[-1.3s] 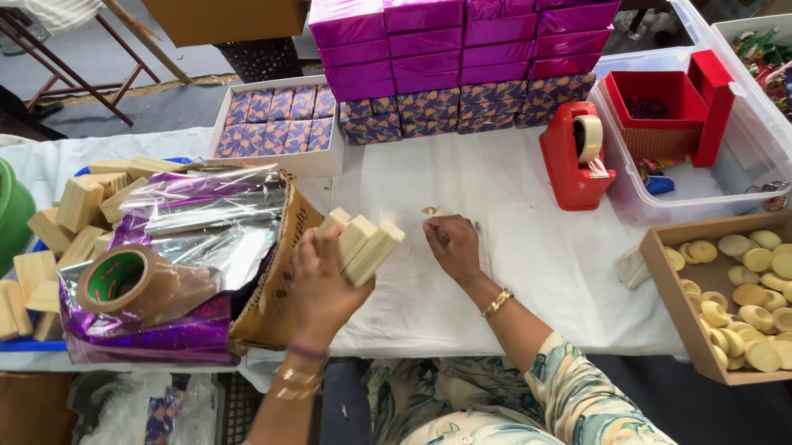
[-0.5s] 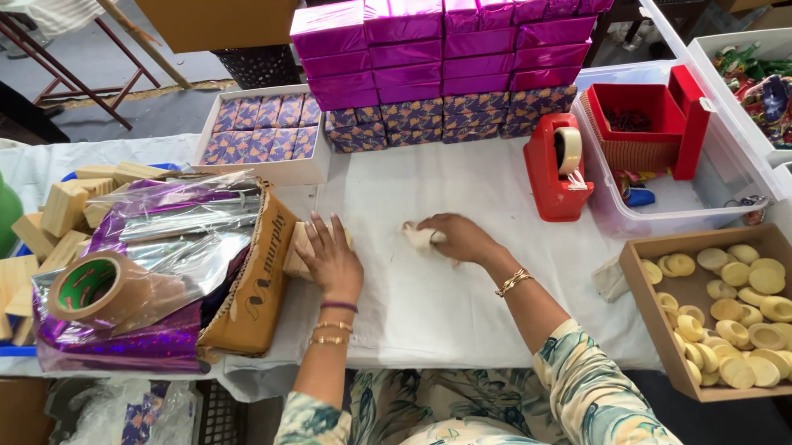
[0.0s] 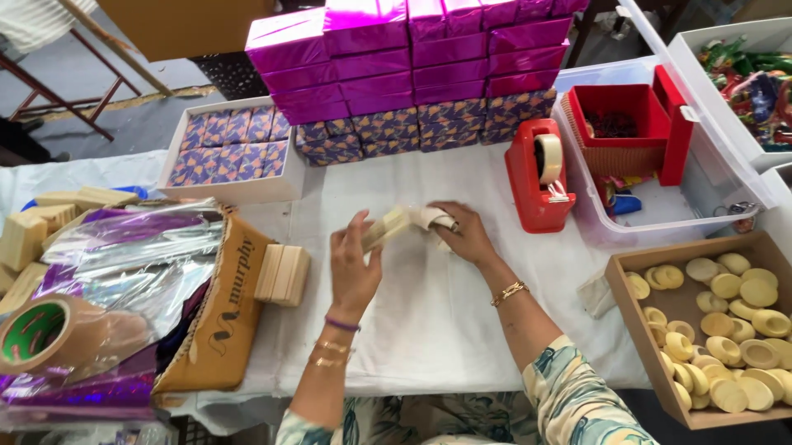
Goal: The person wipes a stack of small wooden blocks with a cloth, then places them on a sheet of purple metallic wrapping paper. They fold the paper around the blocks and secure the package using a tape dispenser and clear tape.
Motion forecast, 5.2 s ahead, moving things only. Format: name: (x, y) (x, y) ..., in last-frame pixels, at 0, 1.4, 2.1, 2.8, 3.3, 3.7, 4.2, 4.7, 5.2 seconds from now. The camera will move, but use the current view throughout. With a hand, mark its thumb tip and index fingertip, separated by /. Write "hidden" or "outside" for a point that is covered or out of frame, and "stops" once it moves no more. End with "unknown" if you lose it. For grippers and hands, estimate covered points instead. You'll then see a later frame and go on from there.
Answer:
wooden block box with swivel lid: (385, 229) (407, 205) (392, 204) (375, 208) (380, 208) (412, 208) (386, 210) (373, 200) (403, 218)
cream wiping cloth: (433, 221) (433, 225) (433, 225) (433, 225) (433, 225) (429, 213) (374, 215) (364, 220) (422, 207)
left hand: (375, 248)/(367, 210) (404, 210)/(400, 205) (387, 207)/(392, 192) (366, 200)/(377, 185) (364, 200)/(380, 187) (394, 209)/(412, 201) (396, 212)/(400, 195) (384, 216)/(383, 204) (393, 210)/(398, 190)
right hand: (436, 228)/(430, 206) (561, 323)/(555, 307) (555, 417)/(499, 350) (534, 174)/(534, 184) (523, 256)/(517, 249) (431, 218)/(424, 201) (391, 233)/(377, 212) (381, 238)/(369, 215) (423, 205)/(421, 201)

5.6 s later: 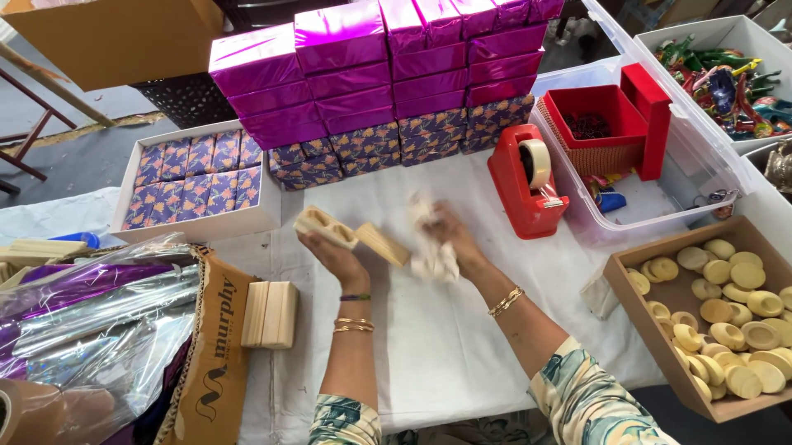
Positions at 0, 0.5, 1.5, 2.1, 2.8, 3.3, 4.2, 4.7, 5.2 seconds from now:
wooden block box with swivel lid: (340, 234) (360, 222) (412, 264) (405, 261) (412, 243) (364, 232) (370, 235) (380, 234) (384, 238)
cream wiping cloth: (432, 245) (388, 227) (427, 210) (419, 207) (432, 213) (364, 244) (385, 238) (395, 237) (399, 239)
left hand: (306, 238)/(301, 219) (343, 222)/(344, 197) (398, 227)/(406, 211) (391, 224)/(404, 206) (415, 231)/(404, 201) (340, 225)/(362, 210) (347, 227)/(365, 216) (355, 227)/(370, 218) (359, 233)/(375, 227)
right hand: (428, 224)/(429, 209) (397, 258)/(387, 241) (424, 232)/(423, 220) (419, 238)/(414, 223) (422, 227)/(424, 234) (391, 269)/(376, 249) (386, 276)/(378, 258) (396, 262)/(399, 258) (402, 262)/(402, 253)

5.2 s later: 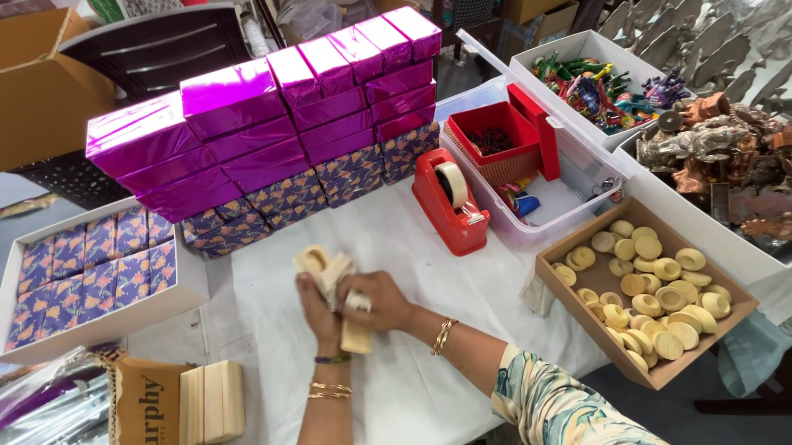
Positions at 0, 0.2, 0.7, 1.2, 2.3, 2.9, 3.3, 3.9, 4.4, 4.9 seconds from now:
wooden block box with swivel lid: (325, 279) (294, 281) (305, 276) (358, 313) (353, 292) (292, 284) (293, 285) (277, 287) (303, 283) (373, 308)
cream wiping cloth: (338, 279) (328, 304) (332, 307) (344, 259) (365, 249) (339, 313) (327, 318) (324, 315) (370, 287) (341, 255)
left hand: (298, 279)/(314, 270) (273, 283)/(292, 268) (284, 283)/(304, 267) (333, 276)/(342, 255) (347, 270)/(339, 244) (272, 284)/(288, 268) (268, 285)/(281, 269) (256, 291)/(270, 276) (285, 275)/(293, 248) (346, 270)/(378, 273)
right hand: (345, 302)/(344, 293) (338, 334)/(336, 324) (337, 338)/(334, 331) (351, 277)/(351, 263) (361, 268)/(354, 263) (343, 326)/(343, 317) (330, 336)/(335, 327) (329, 357)/(323, 320) (354, 259)/(350, 266) (367, 275)/(347, 254)

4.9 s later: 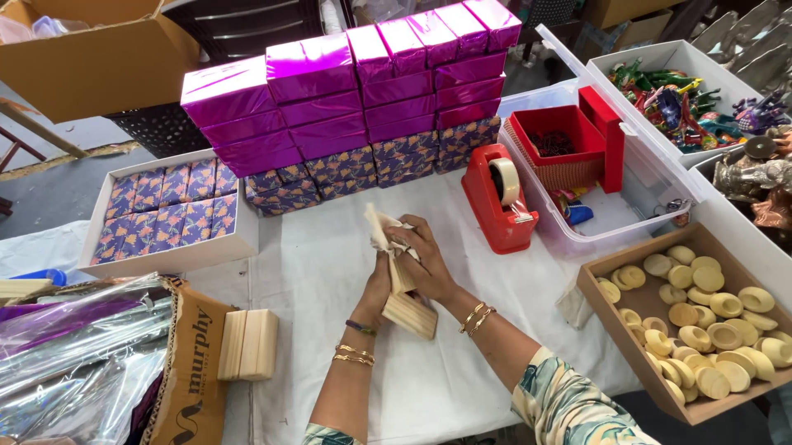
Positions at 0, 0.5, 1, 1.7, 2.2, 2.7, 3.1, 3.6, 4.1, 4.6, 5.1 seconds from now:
wooden block box with swivel lid: (403, 290) (411, 298) (392, 298) (326, 265) (366, 252) (375, 251) (361, 254) (400, 303) (395, 295) (356, 241) (347, 242)
cream wiping cloth: (384, 232) (389, 227) (368, 253) (374, 258) (402, 233) (427, 203) (411, 215) (390, 244) (382, 252) (378, 260) (392, 260)
left hand: (383, 249)/(413, 257) (389, 254)/(425, 275) (359, 248)/(383, 235) (317, 258)/(318, 240) (386, 244)/(377, 227) (383, 244)/(401, 233) (369, 246)/(389, 233) (375, 251)/(403, 257) (383, 262)/(394, 259) (339, 245)/(370, 237) (323, 251)/(351, 224)
right hand: (405, 256)/(389, 232) (402, 244)/(397, 234) (383, 270)/(368, 258) (384, 268)/(369, 245) (406, 248)/(403, 225) (425, 230)/(421, 204) (410, 244)/(404, 219) (392, 269)/(384, 255) (383, 284)/(372, 272) (378, 276)/(374, 261) (385, 267)/(381, 249)

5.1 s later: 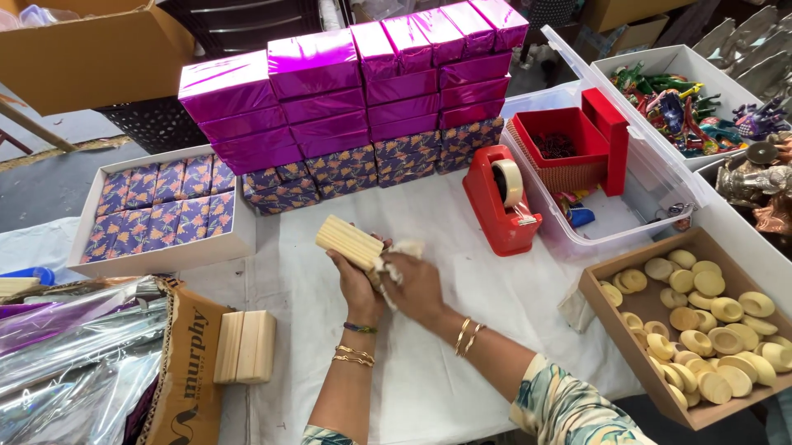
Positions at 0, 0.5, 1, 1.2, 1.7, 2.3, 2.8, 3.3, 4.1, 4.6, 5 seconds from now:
wooden block box with swivel lid: (350, 244) (344, 245) (350, 246) (348, 247) (393, 270) (380, 265) (389, 269) (393, 277) (389, 281) (401, 267) (395, 284)
cream wiping cloth: (396, 262) (387, 261) (411, 239) (412, 252) (403, 255) (384, 253) (424, 228) (400, 231) (403, 216) (413, 238) (417, 224)
left hand: (326, 253)/(354, 226) (318, 256)/(350, 228) (316, 252)/(347, 225) (311, 250)/(344, 226) (388, 239)/(405, 230) (360, 241)/(368, 223) (379, 243)/(382, 224) (379, 241)/(383, 228) (385, 240)/(399, 226) (400, 248)/(393, 224) (395, 244)/(402, 230)
right hand: (388, 270)/(385, 251) (383, 281)/(381, 264) (398, 253)/(401, 239) (404, 242)/(400, 239) (398, 255)/(397, 251) (396, 275)/(384, 265) (425, 231)/(418, 223) (408, 252)/(400, 236) (407, 243)/(412, 223) (411, 245)/(403, 243) (414, 230)/(418, 231)

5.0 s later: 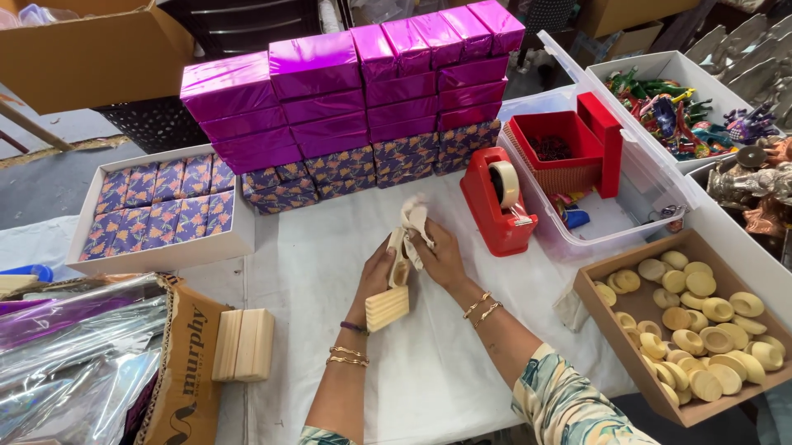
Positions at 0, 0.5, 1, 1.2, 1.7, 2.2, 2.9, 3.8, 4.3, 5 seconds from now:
wooden block box with swivel lid: (392, 287) (393, 274) (393, 270) (397, 269) (365, 267) (372, 270) (361, 268) (361, 248) (358, 251) (348, 251)
cream wiping cloth: (413, 226) (413, 245) (406, 241) (414, 258) (374, 246) (385, 242) (363, 264) (417, 232) (408, 229) (395, 245)
left hand: (392, 247)/(399, 232) (393, 248)/(391, 226) (388, 249)/(383, 227) (398, 253)/(390, 228) (347, 238)/(353, 217) (351, 242)/(358, 224) (357, 248)/(368, 230) (370, 242)/(373, 226) (365, 242)/(378, 221) (357, 243)/(376, 224)
right hand: (410, 232)/(415, 234) (405, 250)/(404, 248) (405, 252)/(403, 240) (406, 244)/(399, 246) (380, 283)/(378, 265) (386, 265)/(386, 258) (377, 307)/(382, 294) (414, 234)/(411, 238) (408, 241)/(413, 220) (383, 264)/(398, 261)

